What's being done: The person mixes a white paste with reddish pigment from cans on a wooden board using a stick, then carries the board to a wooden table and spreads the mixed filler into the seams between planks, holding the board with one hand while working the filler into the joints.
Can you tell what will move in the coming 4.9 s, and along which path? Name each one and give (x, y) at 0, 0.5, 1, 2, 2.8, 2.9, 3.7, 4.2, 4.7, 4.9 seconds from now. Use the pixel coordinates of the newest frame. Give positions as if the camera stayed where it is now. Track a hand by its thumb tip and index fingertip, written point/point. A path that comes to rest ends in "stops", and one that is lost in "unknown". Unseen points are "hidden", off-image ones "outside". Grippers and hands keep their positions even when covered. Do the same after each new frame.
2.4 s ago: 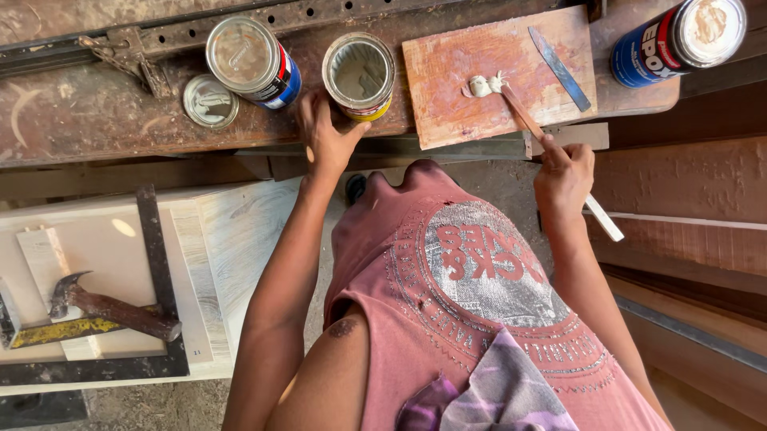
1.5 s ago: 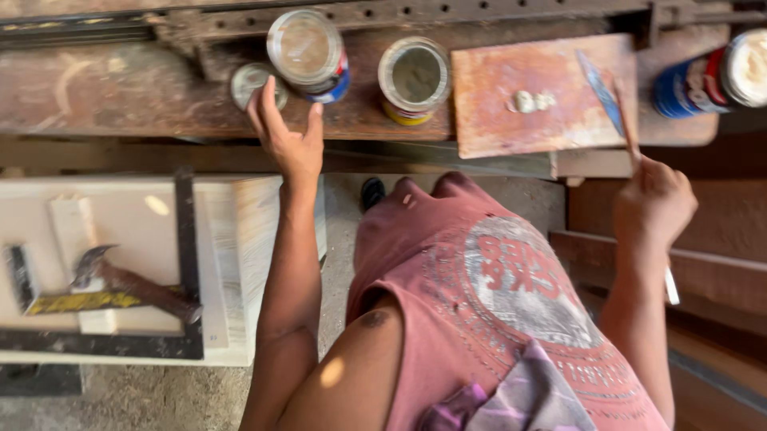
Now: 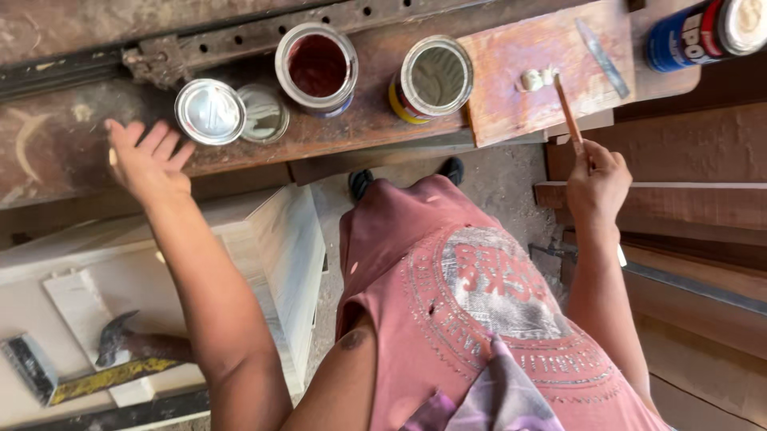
small blue-labelled can: (319, 72) (319, 72) (368, 99) (376, 118) (385, 122) (381, 120) (456, 145) (500, 136) (474, 147) (490, 162)
long flat wooden stick: (588, 169) (605, 160) (583, 143) (466, 158) (489, 147) (487, 146) (593, 172) (658, 122) (619, 97) (662, 104)
left hand: (101, 113)/(136, 114) (355, 110)/(271, 77) (390, 125)/(339, 86) (391, 149)/(366, 100) (403, 152)/(386, 115) (400, 154)/(379, 112) (464, 168)/(433, 124) (506, 163)/(486, 112) (486, 173)/(457, 127) (498, 179)/(480, 145)
right hand: (587, 153)/(590, 146) (599, 153)/(599, 130) (566, 144)/(550, 126) (427, 156)/(428, 133) (435, 155)/(439, 140) (433, 161)/(429, 143) (584, 168)/(580, 154) (643, 114)/(641, 105) (623, 99)/(614, 87) (657, 97)/(646, 85)

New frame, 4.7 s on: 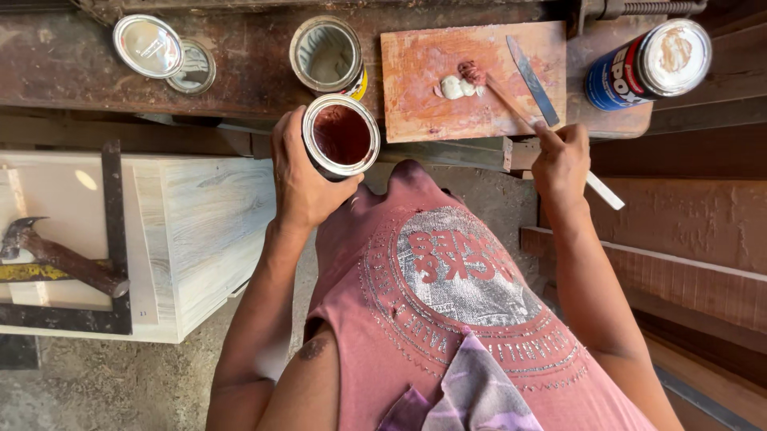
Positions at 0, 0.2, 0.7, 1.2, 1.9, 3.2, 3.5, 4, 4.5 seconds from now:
small blue-labelled can: (339, 138) (325, 147) (331, 87) (304, 69) (302, 56) (310, 95) (248, 75) (245, 65) (262, 41)
long flat wooden stick: (544, 136) (577, 149) (519, 169) (500, 173) (472, 160) (525, 166) (536, 181) (580, 173) (419, 93)
left hand: (358, 171)/(303, 106) (349, 172)/(282, 115) (369, 128)/(295, 62) (350, 113)/(297, 57) (347, 101)/(297, 49) (337, 116)/(260, 52) (291, 107)/(184, 47) (282, 95)/(205, 62) (302, 98)/(207, 50)
right hand: (549, 139)/(539, 124) (573, 141)/(561, 124) (503, 172)/(486, 145) (423, 158)/(414, 98) (404, 152)/(409, 109) (528, 162)/(528, 147) (532, 178)/(529, 163) (576, 170)/(570, 150) (404, 94)/(389, 79)

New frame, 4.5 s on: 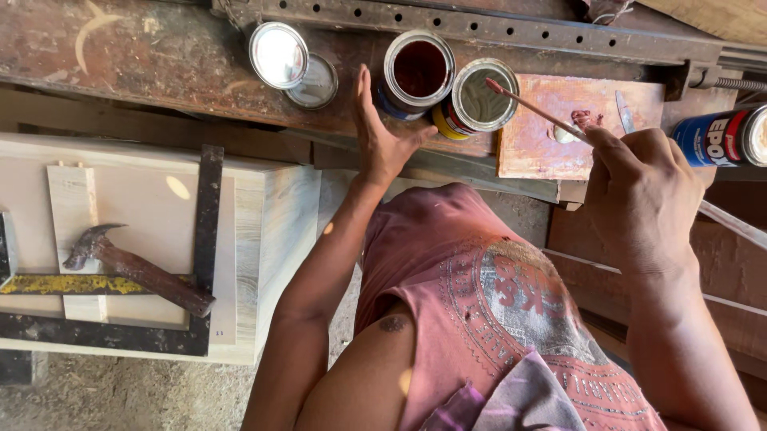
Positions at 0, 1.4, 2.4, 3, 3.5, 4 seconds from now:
round metal can lid: (278, 55) (278, 55) (286, 45) (423, 63) (418, 72) (413, 77)
round metal can lid: (313, 81) (313, 81) (313, 81) (313, 81) (313, 81) (299, 88)
long flat wooden stick: (626, 157) (576, 131) (560, 144) (564, 188) (561, 193) (572, 187)
left hand: (435, 129)/(363, 76) (431, 110)/(387, 52) (304, 57)/(262, 0) (422, 109)/(404, 80) (424, 126)/(445, 54) (318, 126)/(308, 58)
right hand: (601, 153)/(591, 139) (539, 113)/(501, 101) (563, 161)/(562, 128) (561, 200)/(572, 175) (556, 199)/(567, 178) (568, 202)/(577, 183)

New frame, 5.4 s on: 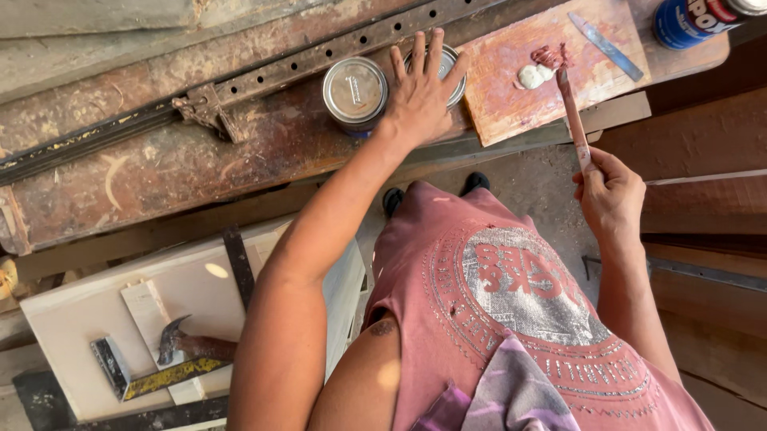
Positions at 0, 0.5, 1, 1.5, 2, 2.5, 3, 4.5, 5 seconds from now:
yellow-labelled can: (436, 81) (356, 85) stops
round metal can lid: (434, 75) (352, 74) stops
long flat wooden stick: (584, 153) (557, 112) (440, 133) (486, 142) (481, 139) (472, 138) (454, 144) (463, 133) (470, 125)
flat metal putty blade: (605, 47) (605, 47) (608, 35) (619, 53) (596, 76) (597, 82) (567, 93) (607, 89) (645, 54)
left hand: (436, 115)/(457, 51) (458, 134)/(432, 69) (439, 151)/(436, 145) (492, 155)/(486, 143) (486, 150)/(485, 141) (480, 144)/(479, 131) (472, 142)/(479, 119) (478, 135)/(478, 113) (480, 133)/(478, 120)
right hand: (590, 165)/(583, 154) (555, 116)/(552, 119) (593, 58)/(625, 32) (636, 77)/(623, 67) (591, 105)/(588, 88) (586, 103)/(580, 87) (583, 107)/(578, 89) (596, 108)/(590, 88) (624, 81)/(619, 61)

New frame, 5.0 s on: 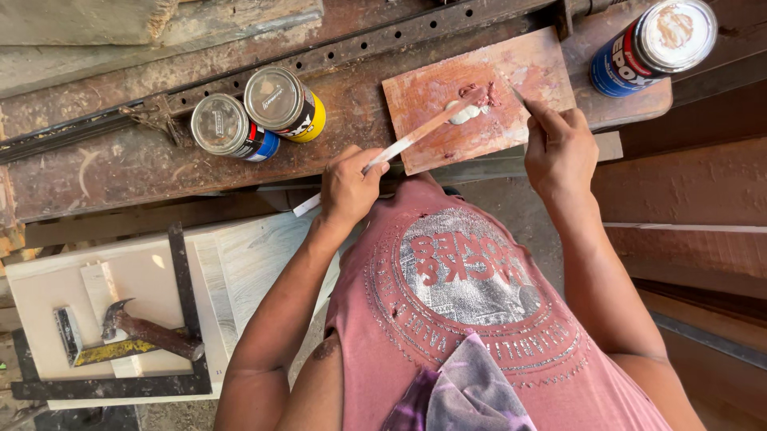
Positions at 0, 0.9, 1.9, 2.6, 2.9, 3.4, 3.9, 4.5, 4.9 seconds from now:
long flat wooden stick: (386, 154) (389, 150) (264, 108) stops
flat metal putty blade: (527, 105) (528, 99) (525, 108) (489, 125) (489, 118) (516, 125) (508, 131) (467, 142) (490, 115)
left hand: (385, 164)/(383, 152) (375, 161)/(379, 166) (404, 178)/(383, 102) (413, 171)/(384, 93) (412, 171)/(386, 92) (411, 171)/(387, 93) (408, 171)/(383, 93) (408, 169)/(383, 94) (409, 161)/(386, 90)
right hand: (521, 128)/(513, 108) (537, 128)/(537, 107) (533, 141)/(528, 126) (502, 142)/(493, 126) (507, 139)/(497, 123) (515, 144)/(502, 132) (528, 150)/(524, 134) (491, 147)/(484, 135) (492, 142)/(481, 129)

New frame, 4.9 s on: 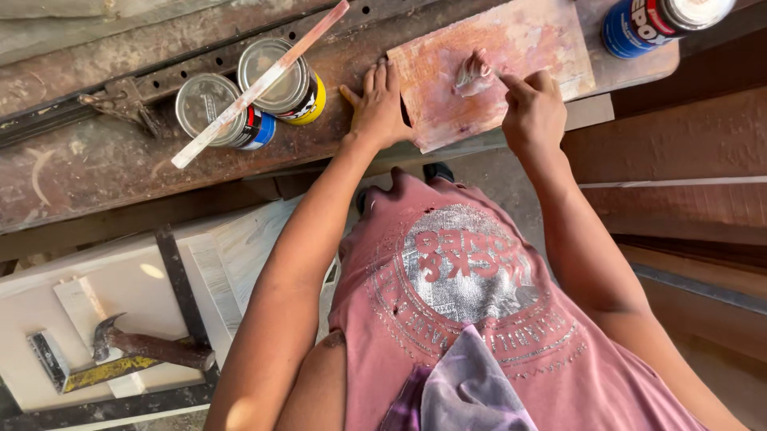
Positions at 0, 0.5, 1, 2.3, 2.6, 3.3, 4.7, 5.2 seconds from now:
flat metal putty blade: (503, 79) (475, 108) (499, 74) (502, 77) (507, 89) (485, 103) (480, 106) (514, 59)
right hand: (505, 108)/(493, 95) (505, 110)/(496, 98) (517, 93)/(509, 84) (503, 107)/(498, 92) (503, 113)/(496, 100) (509, 115)/(493, 98) (500, 112)/(490, 99) (522, 77)/(513, 68)

